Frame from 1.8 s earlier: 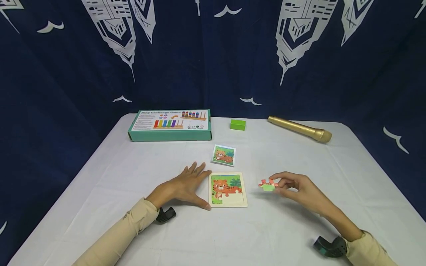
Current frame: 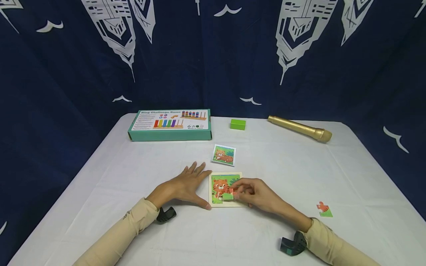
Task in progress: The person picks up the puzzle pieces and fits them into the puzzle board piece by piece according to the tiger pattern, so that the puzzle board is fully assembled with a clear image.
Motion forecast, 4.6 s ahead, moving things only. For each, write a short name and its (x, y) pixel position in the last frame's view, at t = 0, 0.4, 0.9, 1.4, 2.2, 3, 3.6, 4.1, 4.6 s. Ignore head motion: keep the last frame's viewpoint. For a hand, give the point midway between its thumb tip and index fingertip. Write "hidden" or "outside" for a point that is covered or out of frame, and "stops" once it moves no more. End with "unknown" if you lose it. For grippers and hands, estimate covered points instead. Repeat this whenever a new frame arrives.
right hand: (237, 194) (236, 195) (235, 196) (237, 196) (236, 200) (283, 186) (323, 197) (329, 210) (331, 212)

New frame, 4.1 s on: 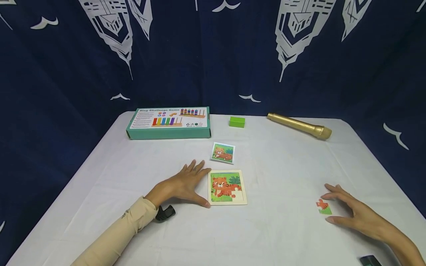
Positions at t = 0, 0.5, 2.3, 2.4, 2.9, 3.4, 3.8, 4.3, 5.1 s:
orange and green jigsaw corner piece: (324, 207) (324, 207) (297, 192) (293, 190) (270, 182) (255, 184) (244, 190) (239, 193) (238, 195)
right hand: (328, 208) (331, 210) (304, 192) (300, 190) (276, 183) (261, 186) (251, 192) (245, 194) (242, 197)

